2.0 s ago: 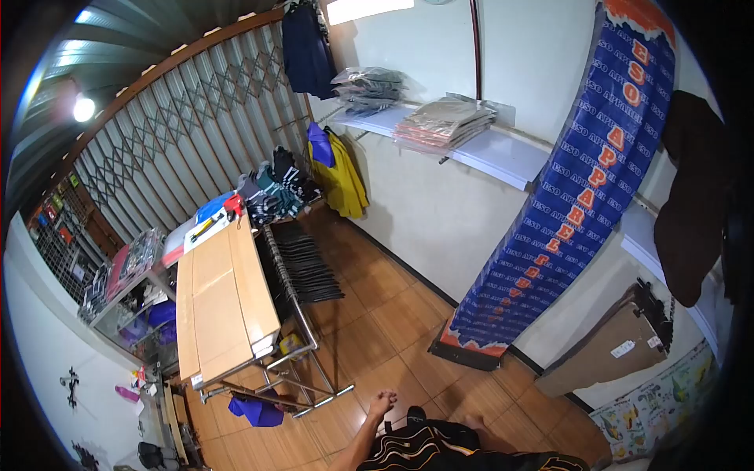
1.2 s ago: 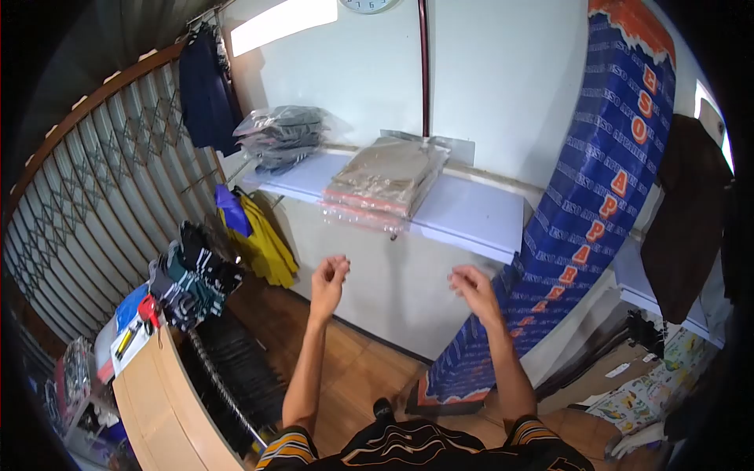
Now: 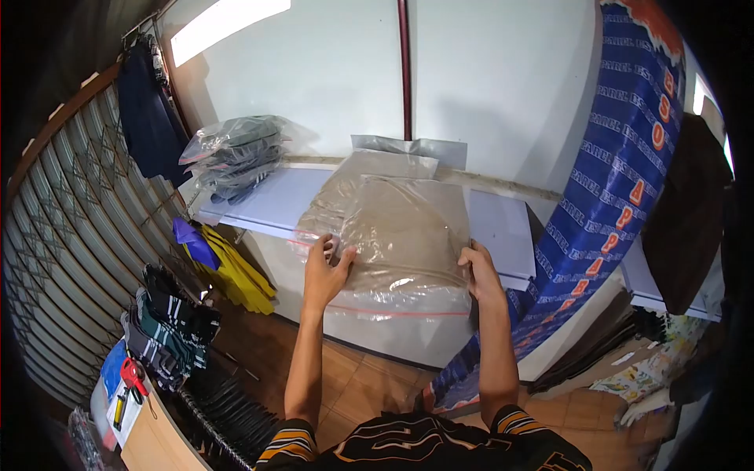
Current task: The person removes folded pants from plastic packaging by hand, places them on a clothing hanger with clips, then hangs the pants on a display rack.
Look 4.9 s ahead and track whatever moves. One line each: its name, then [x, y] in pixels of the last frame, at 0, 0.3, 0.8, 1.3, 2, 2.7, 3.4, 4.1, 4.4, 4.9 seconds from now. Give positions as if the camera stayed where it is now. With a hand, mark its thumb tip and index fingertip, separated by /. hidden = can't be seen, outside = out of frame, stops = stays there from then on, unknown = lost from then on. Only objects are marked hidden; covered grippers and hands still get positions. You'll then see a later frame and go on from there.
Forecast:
clear plastic zip bag: [404, 244] [421, 302] outside outside outside outside outside outside stops
khaki pants: [406, 233] [420, 290] [395, 469] outside outside outside outside outside stops
left hand: [353, 250]/[330, 236] [371, 322]/[361, 309] outside outside unknown
right hand: [458, 250]/[454, 241] [472, 316]/[473, 283] [450, 461]/[435, 435] outside outside outside outside outside outside outside

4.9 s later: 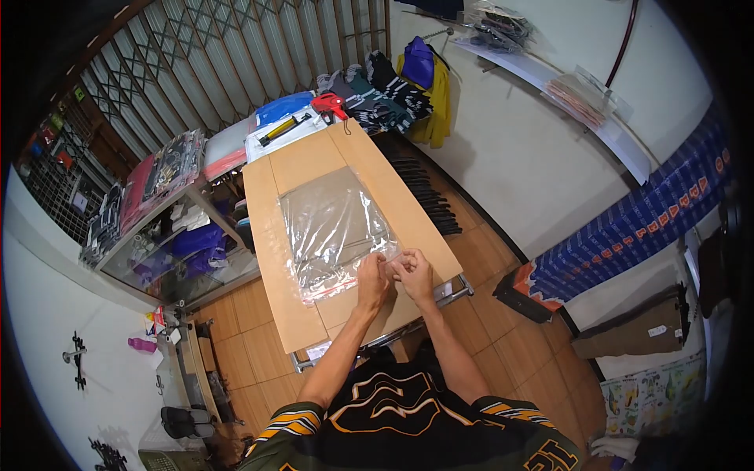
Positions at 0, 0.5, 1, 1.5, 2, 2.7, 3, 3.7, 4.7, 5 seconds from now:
left hand: [383, 262]/[384, 257] [382, 262]/[381, 259] [389, 265]/[388, 256] [389, 262]/[389, 256] [380, 249]/[380, 246] [364, 257]/[360, 248] [360, 281]/[358, 270] [339, 285]/[335, 276] [329, 269]/[326, 264] [320, 241]/[312, 229]
right hand: [394, 263]/[401, 253] [394, 262]/[394, 258] [396, 258]/[396, 258] [396, 257]/[396, 260] [397, 259]/[400, 262] [389, 266]/[403, 253] [385, 269]/[402, 251] [388, 269]/[401, 253] [383, 275]/[389, 276] [364, 277]/[364, 270]

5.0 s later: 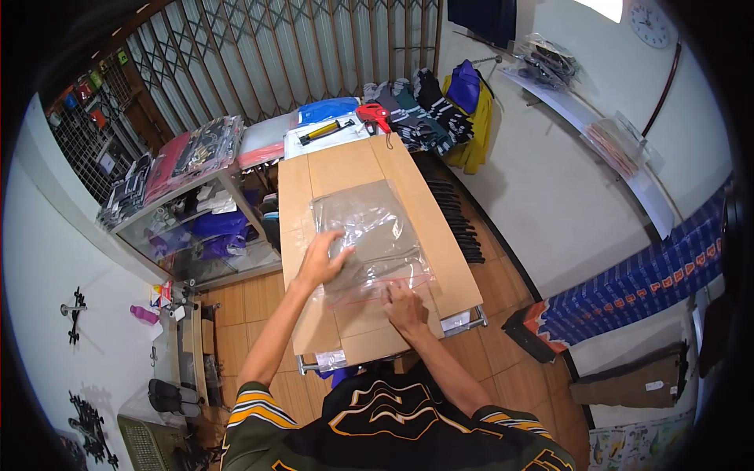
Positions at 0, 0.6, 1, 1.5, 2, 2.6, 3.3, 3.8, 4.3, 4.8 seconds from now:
clear plastic zip bag: [368, 240] [372, 245] [375, 249] [369, 245] [354, 203] [226, 316] [169, 406] [165, 357] [178, 287] [201, 211]
khaki pants: [366, 233] [370, 235] [374, 265] [379, 293] [380, 297] [378, 294] [392, 289] stops
left hand: [351, 251]/[345, 238] [334, 210]/[321, 198] [333, 209]/[322, 205] [315, 205]/[309, 203] [298, 128]/[300, 130] [126, 331]/[138, 331] [115, 400]/[119, 401] [128, 347]/[131, 347] [149, 283]/[153, 283] [178, 199]/[182, 200]
right hand: [387, 293]/[388, 286] [378, 280]/[374, 269] [389, 319]/[388, 314] [381, 338]/[383, 322] [379, 339]/[385, 310] [380, 327]/[388, 309] [218, 376]/[215, 364] [203, 315]/[205, 319] [215, 248]/[216, 253] [244, 187]/[245, 191]

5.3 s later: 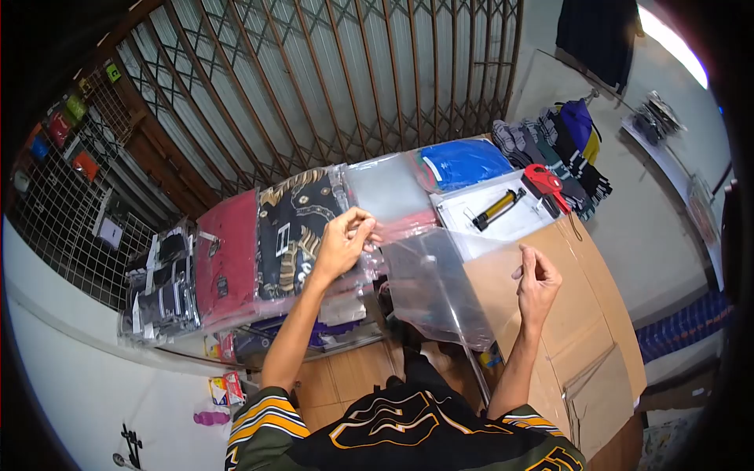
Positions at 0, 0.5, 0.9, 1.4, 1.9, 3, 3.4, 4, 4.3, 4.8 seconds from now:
clear plastic zip bag: [442, 280] [418, 173] [392, 182] [387, 183] [382, 184] [390, 200] stops
left hand: [371, 221]/[374, 223] [361, 131]/[363, 136] [353, 142]/[352, 146] [373, 172]/[368, 168] [394, 241]/[384, 224] [405, 339]/[415, 316] [368, 403]/[364, 390] outside outside [578, 465]/[587, 445]
right hand: [527, 250]/[520, 248] [468, 121]/[479, 113] [404, 194]/[410, 177] [394, 210]/[395, 198] [402, 207]/[408, 192] [409, 342]/[411, 339] [445, 423]/[442, 421] outside outside outside

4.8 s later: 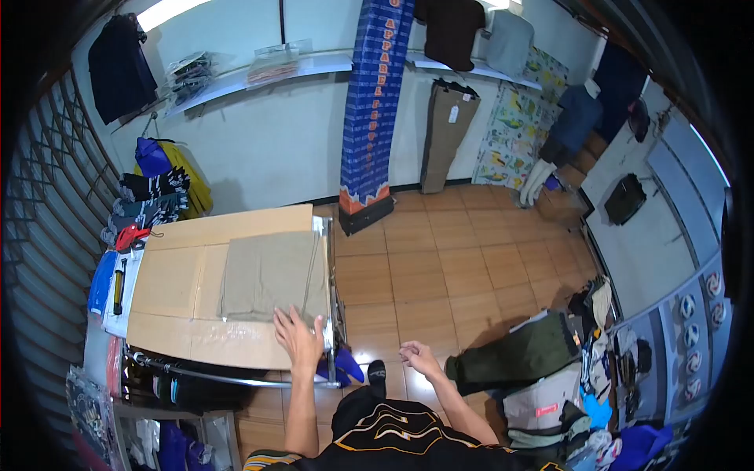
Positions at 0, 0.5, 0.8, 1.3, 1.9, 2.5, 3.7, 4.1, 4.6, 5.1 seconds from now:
khaki pants: [273, 277] [273, 277] [273, 277] [273, 277] [270, 282] [242, 290] [227, 270] [258, 280] stops
left hand: [319, 320]/[290, 308] [319, 307]/[292, 307] [318, 282]/[285, 297] [320, 268]/[292, 294] [318, 266]/[289, 291] [242, 295]/[224, 307] [240, 275]/[237, 276] [293, 271]/[290, 268] [293, 277]/[268, 285] [359, 302]/[342, 302]
right hand: [401, 350]/[401, 346] [355, 263]/[353, 259] [331, 237]/[326, 236] [306, 215]/[304, 217] [256, 247]/[246, 246] [266, 263]/[252, 251] [265, 236]/[257, 232] [281, 206]/[277, 206] [292, 270]/[274, 259] [357, 273]/[341, 254]

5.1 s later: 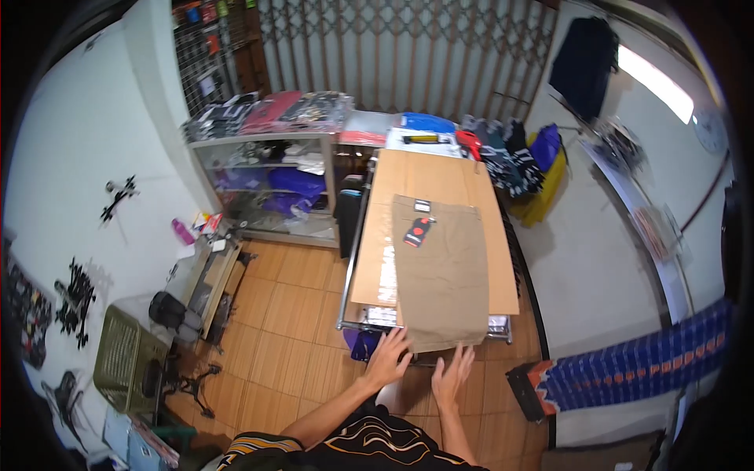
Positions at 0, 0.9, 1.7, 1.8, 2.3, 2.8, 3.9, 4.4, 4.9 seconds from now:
black clip hanger: hidden [86, 318] [86, 318] [86, 318] [86, 318] [85, 318] [222, 373] [312, 423] [384, 368]
left hand: [409, 356]/[411, 339] [213, 377]/[212, 372] [124, 347]/[124, 346] [116, 344]/[116, 344] [80, 351]/[79, 352] [77, 348]/[80, 347] [175, 357]/[180, 356] [269, 392]/[273, 382] [339, 331]/[337, 315]
right hand: [442, 360]/[463, 345] [274, 343]/[275, 344] [158, 307]/[163, 309] [141, 304]/[146, 307] [94, 291]/[101, 292] [93, 290]/[99, 293] [276, 388]/[283, 385] [358, 461]/[367, 459] [431, 409]/[440, 410]

